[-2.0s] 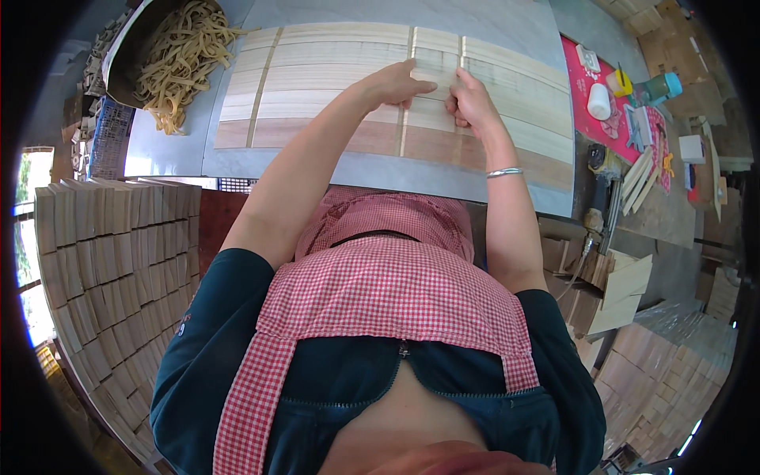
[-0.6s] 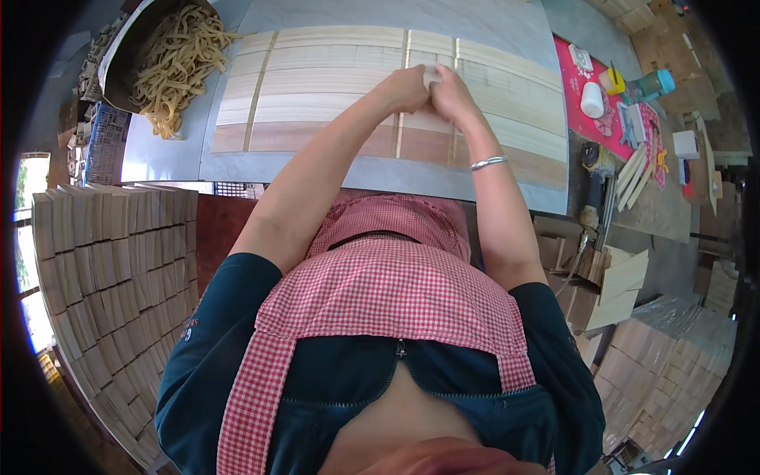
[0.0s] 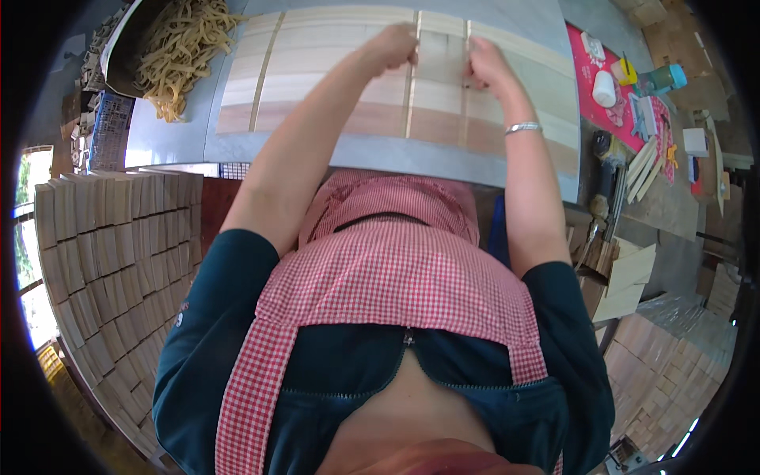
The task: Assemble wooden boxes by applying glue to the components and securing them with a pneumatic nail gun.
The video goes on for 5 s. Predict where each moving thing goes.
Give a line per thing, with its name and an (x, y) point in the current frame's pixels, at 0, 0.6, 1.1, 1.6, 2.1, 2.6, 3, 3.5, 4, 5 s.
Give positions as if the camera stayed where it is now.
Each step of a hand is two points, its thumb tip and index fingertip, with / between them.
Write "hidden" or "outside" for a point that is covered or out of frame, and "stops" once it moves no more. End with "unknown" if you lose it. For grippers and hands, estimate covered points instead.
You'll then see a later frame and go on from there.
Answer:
left hand: (416, 47)/(424, 41) (387, 111)/(394, 126) (405, 156)/(420, 164) (415, 179)/(429, 191) (413, 184)/(425, 193) (409, 192)/(419, 189) (419, 196)/(430, 193) (407, 200)/(418, 200) (403, 195)/(413, 193) (436, 146)/(448, 107)
right hand: (472, 59)/(460, 43) (488, 103)/(469, 126) (473, 29)/(458, 51) (471, 24)/(457, 50) (412, 99)/(412, 111) (397, 130)/(407, 95) (444, 67)/(446, 60) (568, 154)/(576, 146) (594, 183)/(610, 179) (431, 24)/(440, 24)

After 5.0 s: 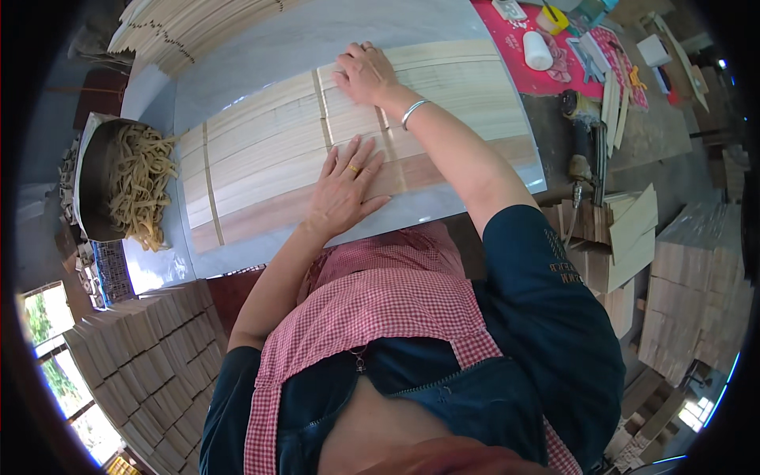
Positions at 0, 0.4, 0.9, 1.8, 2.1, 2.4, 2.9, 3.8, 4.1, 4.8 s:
left hand: (385, 196)/(381, 153) (391, 193)/(386, 150) (239, 147)/(230, 131) (194, 162)/(192, 161) (191, 157)/(184, 157) (191, 158)/(183, 159) (193, 156)/(184, 157) stops
right hand: (338, 71)/(347, 66) (343, 69)/(349, 63) (492, 58)/(492, 53) (508, 62)/(507, 60) (505, 65)/(505, 61) (504, 64)/(506, 59) (505, 63)/(507, 59) (389, 107)/(376, 97) (348, 132)/(339, 120) (336, 131)/(332, 125)

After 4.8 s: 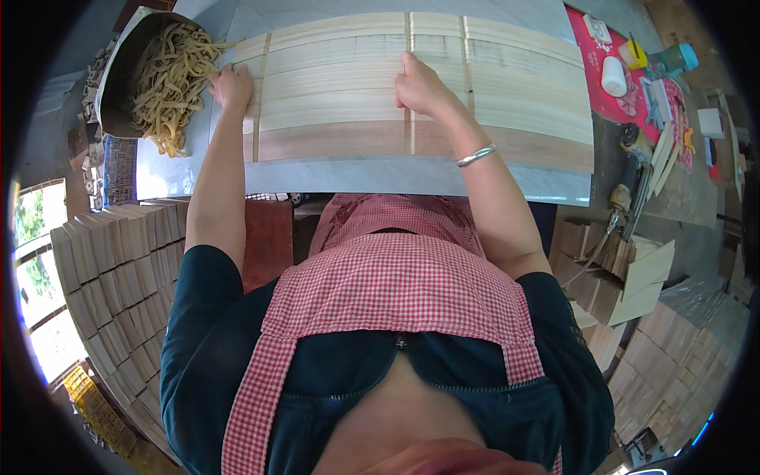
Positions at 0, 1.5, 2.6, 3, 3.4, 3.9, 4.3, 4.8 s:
row of grooved wooden boards: (410, 83) (410, 83) (410, 83) (410, 83) (410, 83) (427, 83) (426, 82) (420, 83)
right hand: (407, 80)/(402, 74) (401, 172)/(409, 144) (401, 74)/(406, 65) (397, 81)/(403, 71) (536, 61)/(533, 52) (580, 78)/(581, 74) stops

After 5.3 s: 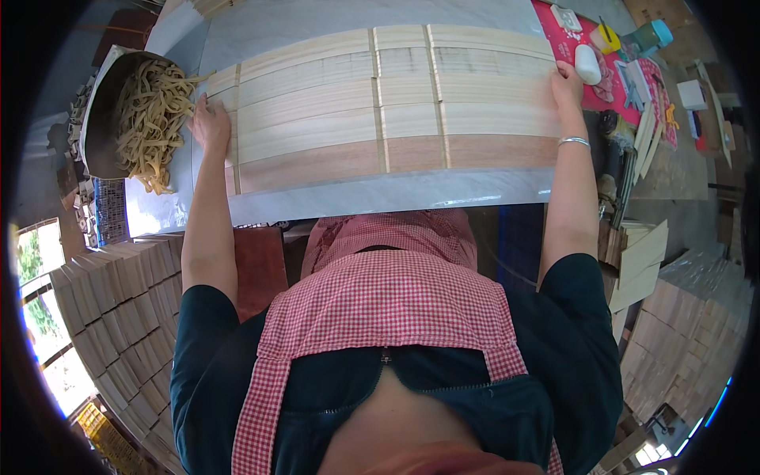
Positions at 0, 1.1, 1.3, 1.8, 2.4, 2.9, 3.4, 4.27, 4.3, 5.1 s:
white glue bottle with red nozzle: (587, 64) (587, 64) (587, 64) (587, 64) (586, 62) (598, 67) (385, 115) (450, 155) (445, 154) (484, 146)
row of grooved wooden boards: (389, 97) (371, 95) (380, 93) (396, 97) stops
pink rag: (604, 85) (604, 85) (604, 85) (604, 85) (604, 85) (604, 85) (604, 85) (577, 55) (581, 50) (600, 68)
left hand: (217, 102)/(206, 93) (206, 111)/(200, 94) (207, 112)/(207, 96) (203, 112)/(201, 92) (199, 123)/(193, 107) (314, 106)/(303, 76) (395, 129)/(395, 109) (456, 187)/(443, 142) (454, 186)/(440, 140) (491, 165)/(478, 133)
right hand: (553, 71)/(555, 65) (562, 71)/(559, 63) (558, 74)/(555, 62) (552, 76)/(552, 65) (584, 64)/(596, 63) (582, 60)/(593, 63) (565, 50)/(578, 38) (558, 56)/(568, 51) (576, 52)/(586, 48) (607, 150)/(622, 149)

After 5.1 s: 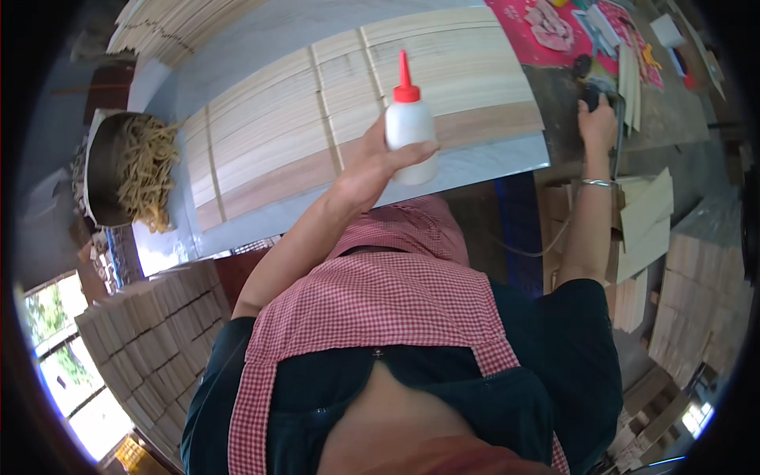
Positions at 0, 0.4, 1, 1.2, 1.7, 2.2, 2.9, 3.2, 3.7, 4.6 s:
white glue bottle with red nozzle: (410, 131) (433, 106) (528, 54) (560, 48) (543, 29) (535, 24) (544, 36) (552, 50) (565, 75) (588, 130)
left hand: (430, 147)/(420, 119) (437, 98)/(443, 95) (439, 160)/(428, 109) (426, 157)/(412, 109) (424, 157)/(409, 110) unknown
right hand: (582, 104)/(599, 99) (452, 128)/(482, 85) (545, 52)/(563, 51) (567, 46)/(576, 55) (556, 23)/(558, 38) (544, 17)/(546, 32) (550, 32)/(555, 43) (558, 45)/(564, 54) (571, 68)/(576, 76) (595, 122)/(601, 125)

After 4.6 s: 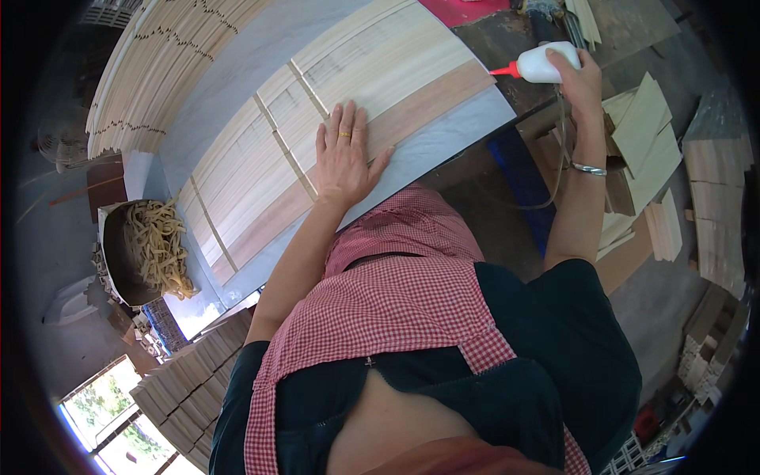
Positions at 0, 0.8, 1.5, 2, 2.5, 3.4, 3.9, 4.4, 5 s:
white glue bottle with red nozzle: (544, 64) (513, 37) (479, 6) outside outside (332, 39) (367, 80) (424, 151) (297, 73)
right hand: (551, 53)/(562, 55) (520, 28)/(534, 31) outside/(501, 2) outside outside (327, 29)/(355, 21) (363, 70)/(391, 57) (422, 141)/(447, 123) (289, 69)/(320, 56)

